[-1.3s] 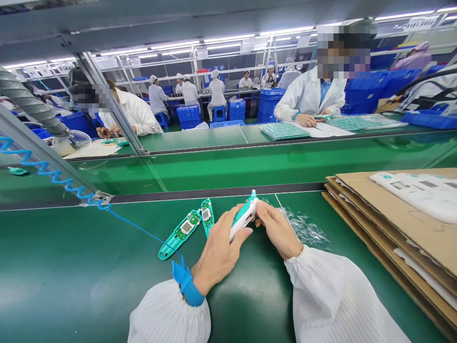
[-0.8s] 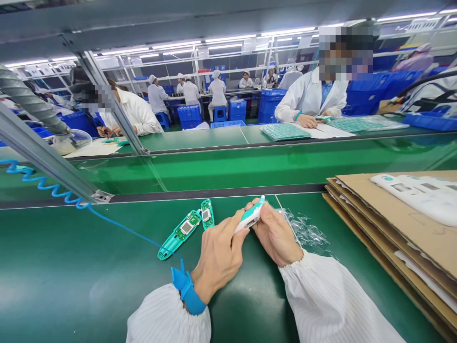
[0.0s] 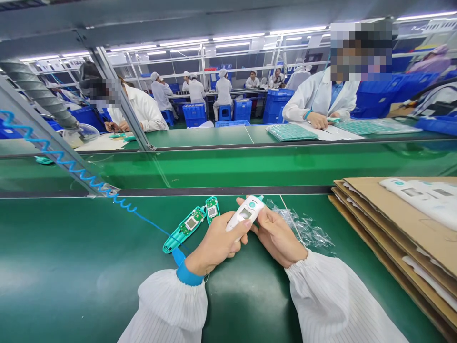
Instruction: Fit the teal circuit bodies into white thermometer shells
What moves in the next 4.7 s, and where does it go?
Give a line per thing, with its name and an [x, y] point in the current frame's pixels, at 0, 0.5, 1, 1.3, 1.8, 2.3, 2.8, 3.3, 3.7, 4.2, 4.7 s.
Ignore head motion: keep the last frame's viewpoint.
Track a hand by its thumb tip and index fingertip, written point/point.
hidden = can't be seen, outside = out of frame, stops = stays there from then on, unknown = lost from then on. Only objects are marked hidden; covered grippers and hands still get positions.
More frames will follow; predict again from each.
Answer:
white thermometer shell: [245, 213] [249, 214] [244, 199] [249, 163] [302, 154] stops
teal circuit body: [184, 231] [184, 231] [184, 231] [184, 231] [181, 235] [198, 214] [233, 211] [197, 201] [207, 200] [227, 201] [244, 212]
teal circuit body: [212, 211] [212, 211] [212, 211] [212, 211] [209, 227] [222, 210] stops
white thermometer shell: hidden hidden hidden hidden hidden hidden hidden hidden [406, 188] [253, 217] [247, 217]
left hand: [253, 218]/[247, 226] [253, 219]/[247, 234] [200, 199]/[202, 197] [200, 205]/[201, 199] [194, 217]/[196, 196] [202, 193]/[203, 200] [237, 222]/[240, 204] [210, 195]/[209, 199] [219, 196]/[217, 201] [221, 199]/[227, 194] [250, 223]/[247, 201]
right hand: [259, 207]/[243, 199] [259, 210]/[245, 200] [249, 192]/[245, 200] [252, 163]/[253, 164] [217, 226]/[209, 218] [242, 219]/[239, 215] [238, 224]/[239, 229] [283, 208]/[281, 202] [396, 189]/[406, 189] [250, 198]/[252, 208] [249, 209]/[246, 201]

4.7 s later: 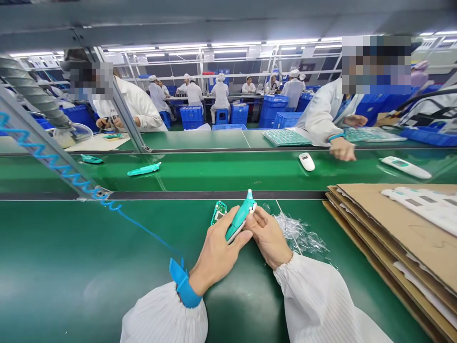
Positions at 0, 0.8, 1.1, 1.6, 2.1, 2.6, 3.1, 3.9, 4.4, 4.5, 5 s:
teal circuit body: [218, 213] [218, 213] [218, 213] [218, 213] [218, 213] [218, 213] [213, 211] [227, 223] stops
white thermometer shell: [244, 223] [247, 225] [246, 225] [250, 224] [242, 221] [237, 217] [258, 171] [311, 181] stops
teal circuit body: [144, 170] [144, 170] [144, 170] [144, 170] [144, 170] [144, 170] [144, 170] [212, 166] [236, 176] [251, 194] [248, 216]
left hand: [248, 228]/[244, 206] [246, 231]/[246, 219] [246, 233]/[245, 223] [245, 231]/[246, 217] [246, 228]/[243, 227] [231, 212]/[239, 232] [215, 212]/[219, 211] [206, 173]/[204, 168] [227, 183]/[227, 191] [233, 197]/[233, 204] [235, 217]/[235, 223]
right hand: [246, 214]/[243, 206] [260, 205]/[250, 207] [262, 204]/[250, 204] [266, 204]/[254, 207] [257, 209]/[245, 206] [243, 216]/[232, 209] [255, 172]/[258, 165] [263, 210]/[258, 207] [266, 206]/[262, 203] [264, 206]/[261, 203] [255, 213]/[255, 216]

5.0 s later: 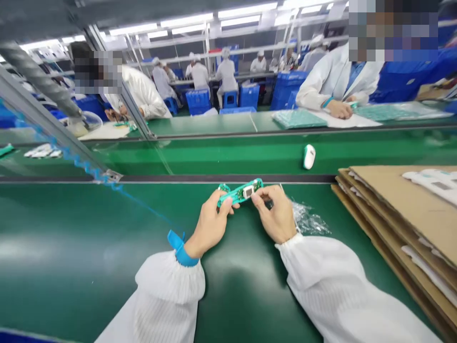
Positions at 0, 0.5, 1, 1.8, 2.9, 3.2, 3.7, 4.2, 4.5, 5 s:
teal circuit body: [241, 193] [236, 209] [226, 196] [222, 200] [225, 196] [227, 195] [226, 196] [226, 195] [225, 196] [215, 190]
white thermometer shell: hidden hidden hidden hidden hidden hidden hidden hidden [275, 196] [235, 192]
left hand: [233, 197]/[234, 203] [245, 209]/[237, 215] [227, 196]/[230, 198] [242, 202]/[243, 207] [239, 202]/[239, 206] [240, 202]/[240, 208] [241, 203]/[241, 209] [240, 201]/[241, 208] [243, 201]/[244, 207] [226, 199]/[223, 194]
right hand: [254, 194]/[255, 198] [251, 200]/[253, 197] [249, 202]/[250, 207] [394, 168]/[427, 181] [382, 180]/[394, 180] [363, 179]/[381, 193] [354, 184]/[364, 189] unknown

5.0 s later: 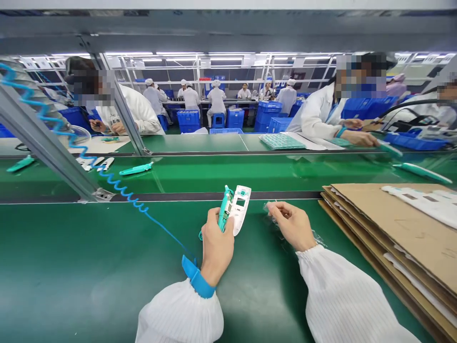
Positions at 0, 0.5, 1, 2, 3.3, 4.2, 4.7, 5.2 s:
teal circuit body: [226, 209] [229, 209] [240, 214] [237, 212] [252, 218] [251, 226] hidden hidden
white thermometer shell: [239, 210] [250, 208] [260, 215] [262, 223] [262, 223] [255, 222] [236, 172] [273, 175]
teal circuit body: [136, 169] [136, 169] [136, 169] [136, 169] [136, 169] [136, 169] [136, 169] [227, 161]
left hand: [232, 216]/[227, 211] [242, 215]/[234, 214] [253, 221]/[244, 218] [237, 208]/[241, 213] [258, 230]/[251, 211] [257, 232]/[253, 228] [233, 175]/[229, 178] [226, 170]/[220, 167]
right hand: [264, 203]/[264, 210] [285, 211]/[284, 211] [271, 210]/[261, 197] [274, 213]/[265, 198] [261, 216]/[258, 202] [264, 213]/[253, 212] [269, 214]/[271, 216] [269, 212]/[273, 213]

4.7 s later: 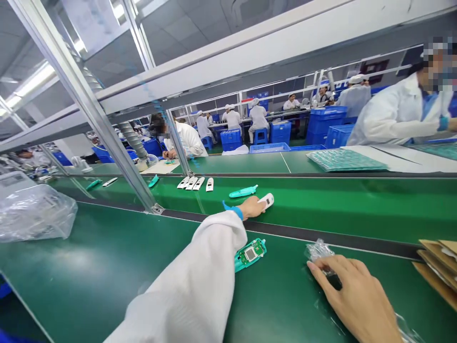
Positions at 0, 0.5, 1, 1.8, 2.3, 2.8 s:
white thermometer shell: [264, 203] [313, 213] stops
teal circuit body: [243, 191] [262, 187] [275, 240] [270, 298] [224, 257] [192, 228]
left hand: [265, 203]/[261, 204] [259, 195]/[253, 190] [264, 236]/[263, 229] [285, 281]/[289, 261] [246, 246]/[244, 233] [219, 244]/[216, 233]
right hand: [310, 264]/[315, 264] [310, 260]/[318, 261] [302, 262]/[302, 255] [294, 267]/[297, 270] [313, 268]/[318, 275] unknown

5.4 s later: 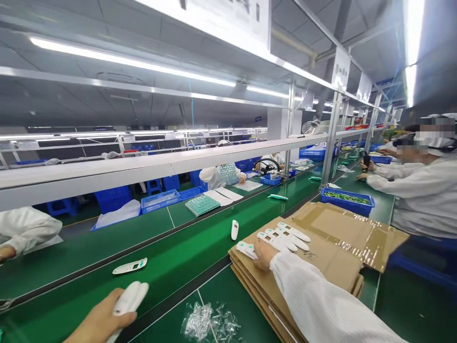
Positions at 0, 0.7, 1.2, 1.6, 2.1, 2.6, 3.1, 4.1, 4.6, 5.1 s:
bunch of white thermometer shells: [129, 303] [270, 257] [279, 262] [273, 251] [271, 250] [272, 254] [264, 256] [256, 251] [256, 255] [259, 252]
white thermometer shell: [130, 266] [130, 266] [130, 266] [130, 266] [130, 266] [130, 266] [130, 266] [193, 238] [247, 262] [248, 260]
white thermometer shell: [249, 251] [315, 257] [336, 269] [336, 269] [324, 273] [327, 255] [338, 266] stops
white thermometer shell: hidden hidden [289, 255] [338, 245] [333, 251] stops
left hand: [130, 303]/[128, 302] [267, 261]/[267, 253] [281, 265]/[278, 247] [261, 253]/[272, 248] [257, 255]/[262, 247] [259, 256]/[261, 259] [205, 249]/[208, 244] [198, 241]/[195, 242] [248, 259]/[248, 261] [232, 279]/[233, 282]
right hand: [256, 258]/[255, 247] [316, 261]/[311, 250] [299, 252]/[289, 250] [349, 242]/[347, 246] [333, 279]/[332, 276] [328, 253]/[327, 249] [271, 250]/[265, 249] [257, 255]/[252, 245] [262, 246]/[259, 238] [255, 244]/[257, 243]

